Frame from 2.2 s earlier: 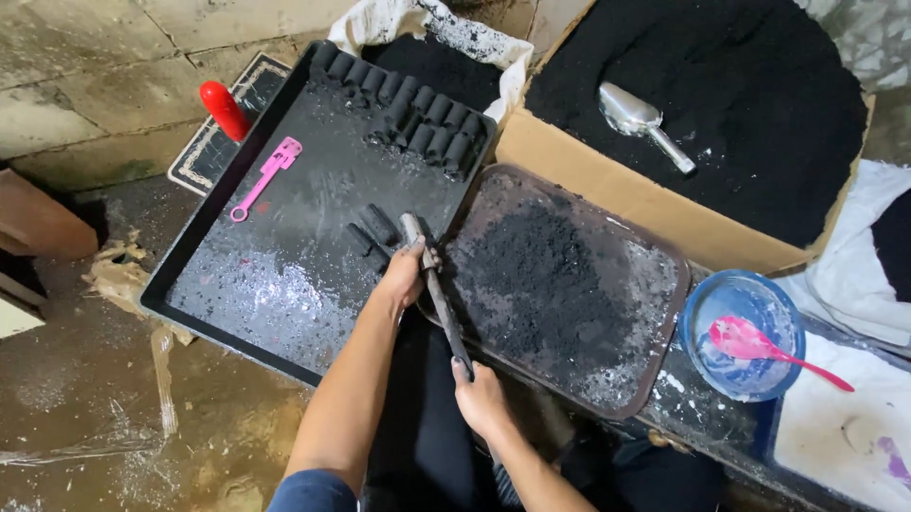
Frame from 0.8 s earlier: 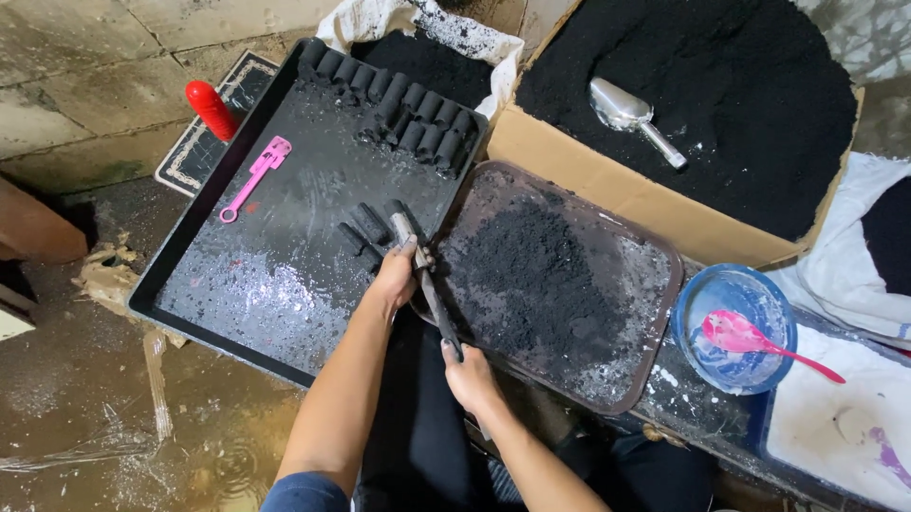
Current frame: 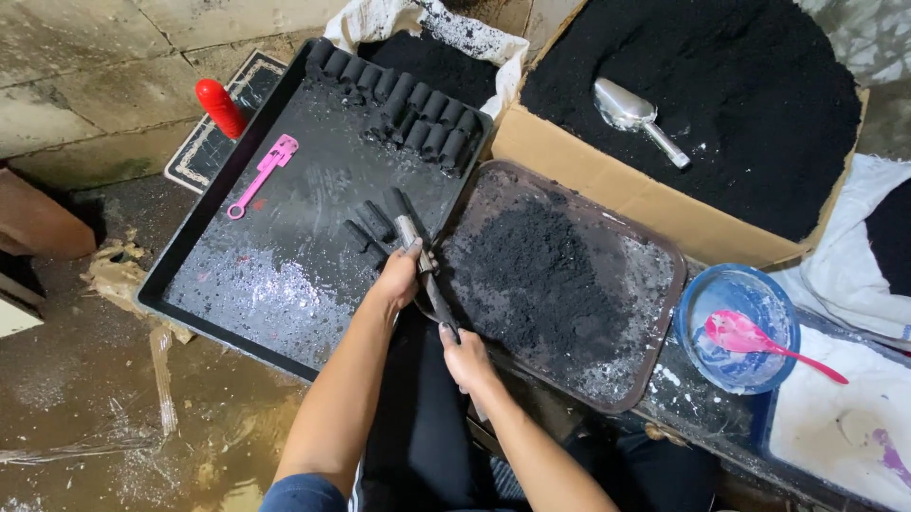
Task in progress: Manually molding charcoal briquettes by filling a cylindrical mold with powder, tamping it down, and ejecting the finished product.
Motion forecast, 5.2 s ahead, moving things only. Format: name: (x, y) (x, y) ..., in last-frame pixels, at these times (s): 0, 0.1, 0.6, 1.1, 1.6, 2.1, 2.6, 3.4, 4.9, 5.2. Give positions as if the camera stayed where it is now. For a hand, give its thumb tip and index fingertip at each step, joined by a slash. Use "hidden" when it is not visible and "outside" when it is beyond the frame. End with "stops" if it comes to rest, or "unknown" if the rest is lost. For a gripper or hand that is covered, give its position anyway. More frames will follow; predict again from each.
shiny metal cylindrical mold: (414, 242) (416, 244) (432, 264) (443, 273) (493, 268) (518, 252) (524, 246) (528, 300) (646, 315) (646, 320)
long dark tamping rod: (450, 330) (449, 328) (458, 330) (477, 348) (536, 372) (591, 390) (640, 372) (647, 333) (642, 318) (642, 318)
left hand: (422, 240)/(429, 248) (426, 238)/(432, 247) (446, 257)/(445, 266) (457, 273)/(460, 275) (511, 271)/(514, 275) (549, 260)/(524, 245) (565, 271)/(557, 263) (565, 325)/(562, 307) (555, 359)/(533, 312) (531, 341)/(548, 321)
right hand: (445, 324)/(461, 331) (446, 323)/(460, 329) (457, 323)/(466, 332) (474, 339)/(481, 348) (531, 367)/(521, 384) (584, 405)/(591, 438) (628, 390)/(617, 394) (634, 355)/(647, 356) (632, 347)/(653, 333) (559, 350)/(572, 316)

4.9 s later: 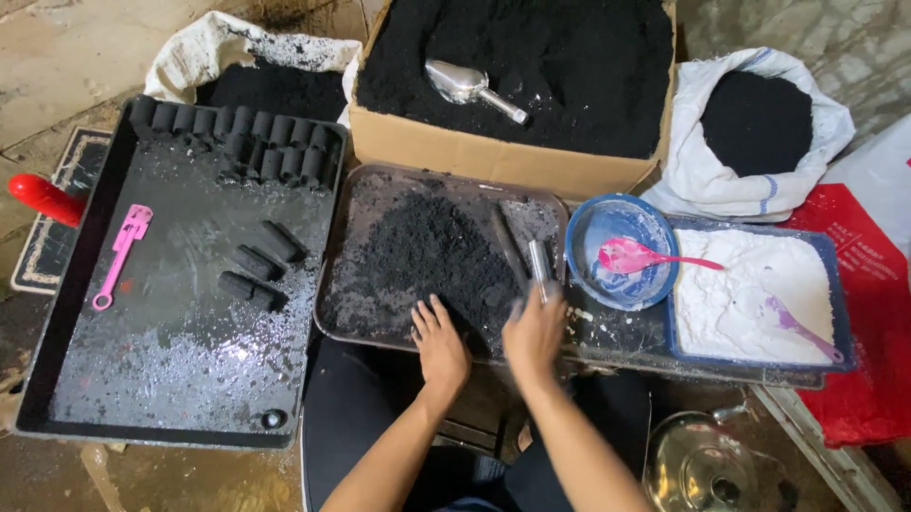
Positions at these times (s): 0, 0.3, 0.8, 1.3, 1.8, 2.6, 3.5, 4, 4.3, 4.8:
pile of damp charcoal mixture: (434, 256) (435, 253) (428, 253) (420, 249) (423, 244) (423, 241) (419, 254) stops
left hand: (465, 338)/(431, 301) (439, 329)/(449, 305) (385, 273)/(355, 249) (402, 272)/(379, 245) (414, 324)/(390, 254) (405, 280)/(411, 242) (403, 274)/(398, 207) (407, 270)/(407, 218) (403, 268)/(408, 225) (393, 257)/(408, 226)
right hand: (519, 304)/(534, 284) (465, 328)/(467, 293) (475, 295)/(478, 271) (441, 275)/(443, 247) (433, 309)/(459, 273) (439, 274)/(436, 246) (421, 237)/(423, 206) (429, 257)/(422, 216) (438, 258)/(423, 226) (445, 245)/(428, 222)

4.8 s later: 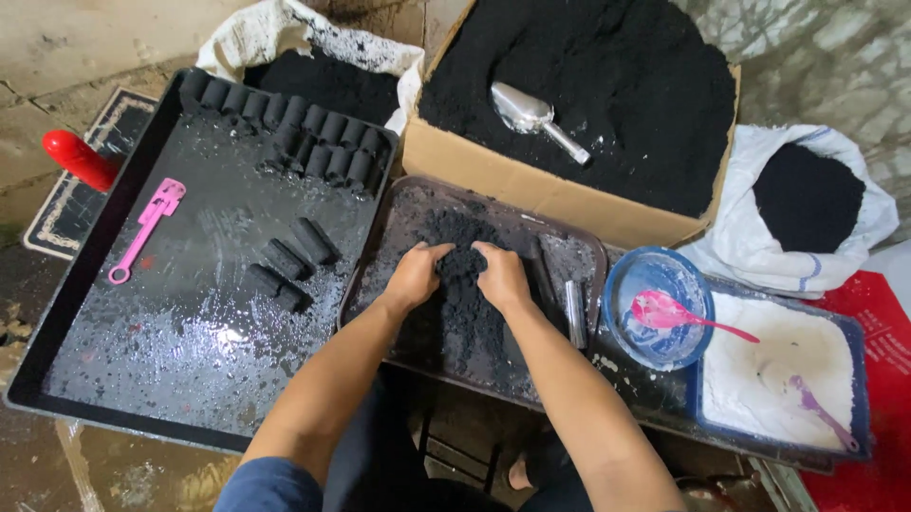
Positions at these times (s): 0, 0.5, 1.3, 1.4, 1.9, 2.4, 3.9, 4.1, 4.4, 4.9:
pile of damp charcoal mixture: (460, 279) (458, 283) (462, 267) (462, 261) (464, 271) (458, 270) (458, 259) (460, 254) (460, 262) (464, 265)
left hand: (432, 274)/(452, 246) (434, 275)/(455, 248) (460, 280)/(440, 236) (457, 272)/(457, 237) (436, 269)/(450, 241) (437, 303)/(456, 260) (447, 295)/(403, 253) (454, 262)/(424, 230) (447, 269)/(453, 244) (452, 248)/(427, 211)
right hand: (489, 272)/(474, 246) (474, 273)/(458, 239) (468, 259)/(492, 242) (462, 262)/(477, 238) (494, 257)/(485, 238) (469, 303)/(467, 252) (479, 283)/(507, 266) (464, 260)/(494, 245) (465, 272)/(473, 248) (487, 242)/(488, 222)

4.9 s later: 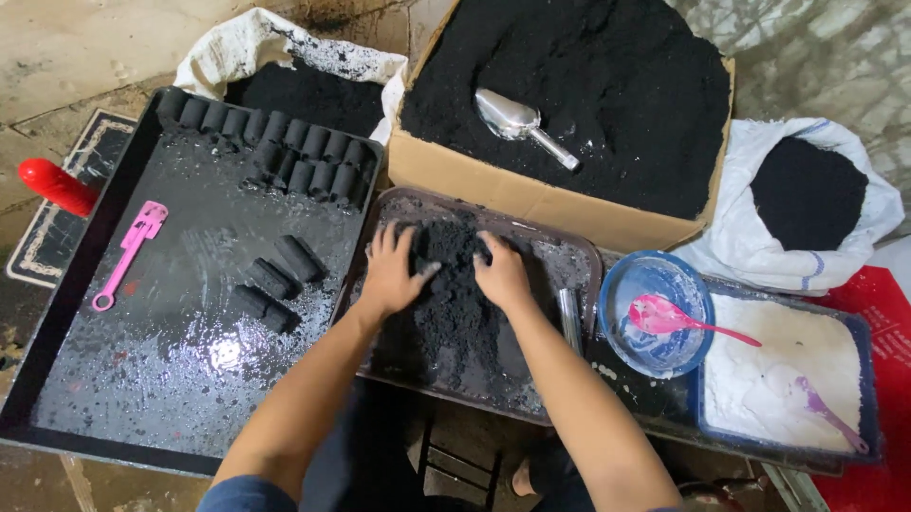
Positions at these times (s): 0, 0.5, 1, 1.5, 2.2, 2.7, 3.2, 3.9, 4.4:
left hand: (440, 268)/(414, 230) (454, 261)/(455, 238) (430, 288)/(441, 269) (438, 325)/(405, 273) (407, 319)/(372, 300) (404, 271)/(378, 252) (436, 290)/(435, 254) (428, 321)/(441, 265) (409, 305)/(425, 278)
right hand: (477, 260)/(478, 239) (460, 265)/(458, 246) (464, 280)/(454, 261) (483, 324)/(497, 296) (504, 329)/(525, 307) (494, 275)/(510, 257) (463, 293)/(459, 259) (463, 325)/(461, 280) (485, 298)/(468, 275)

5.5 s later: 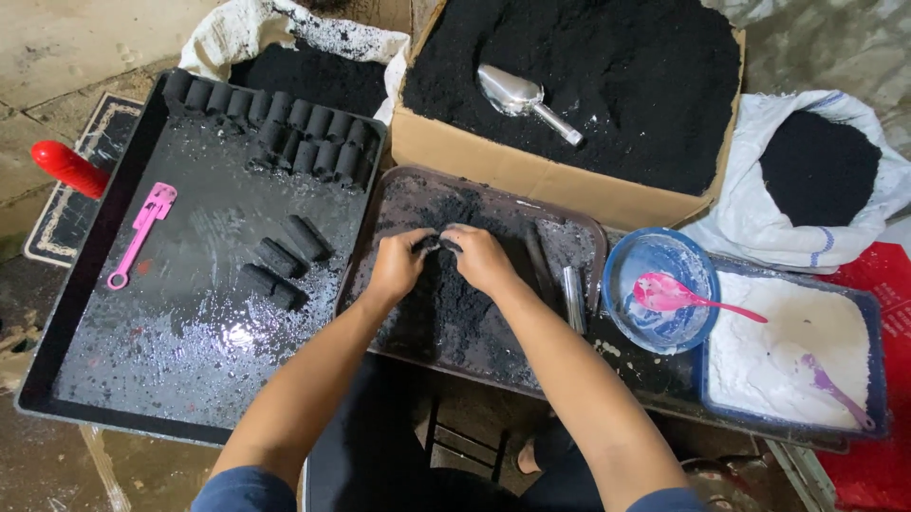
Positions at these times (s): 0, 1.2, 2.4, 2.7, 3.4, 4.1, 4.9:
pile of damp charcoal mixture: (448, 279) (457, 260) (453, 254) (453, 244) (451, 279) stops
left hand: (422, 248)/(434, 229) (418, 247)/(404, 229) (432, 248)/(427, 223) (453, 253)/(444, 219) (433, 267)/(454, 249) (416, 266)/(438, 238) (422, 248)/(432, 241)
right hand: (460, 246)/(443, 233) (498, 252)/(507, 233) (479, 253)/(485, 231) (461, 248)/(483, 231) (466, 262)/(457, 242) (472, 257)/(458, 238) (463, 240)/(460, 230)

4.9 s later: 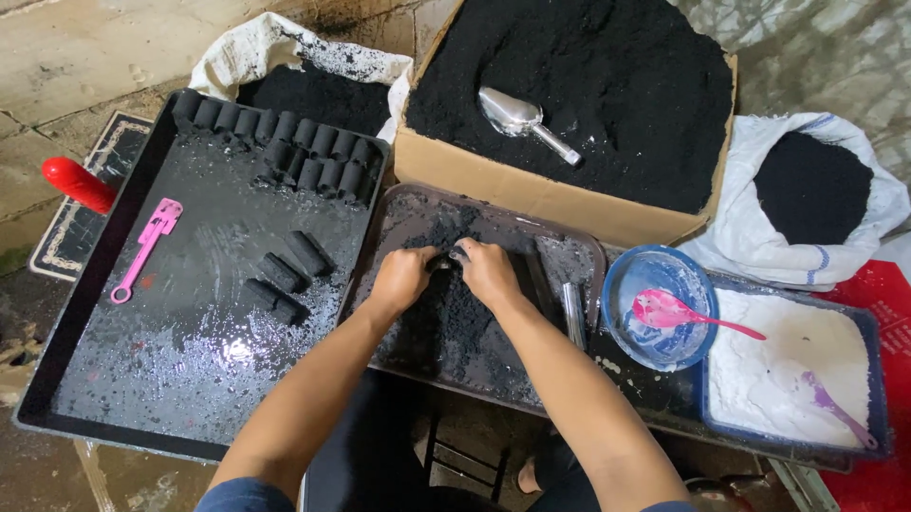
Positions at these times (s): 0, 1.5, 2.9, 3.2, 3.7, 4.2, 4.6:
left hand: (422, 265)/(433, 258) (445, 343)/(419, 259) (408, 345)/(385, 299) (432, 335)/(394, 305) (429, 334)/(390, 291) (414, 320)/(410, 286) (397, 300)/(401, 280)
right hand: (463, 257)/(460, 247) (455, 332)/(461, 274) (470, 326)/(482, 274) (477, 313)/(502, 273) (476, 316)/(501, 278) (474, 321)/(493, 282) (476, 323)/(494, 284)

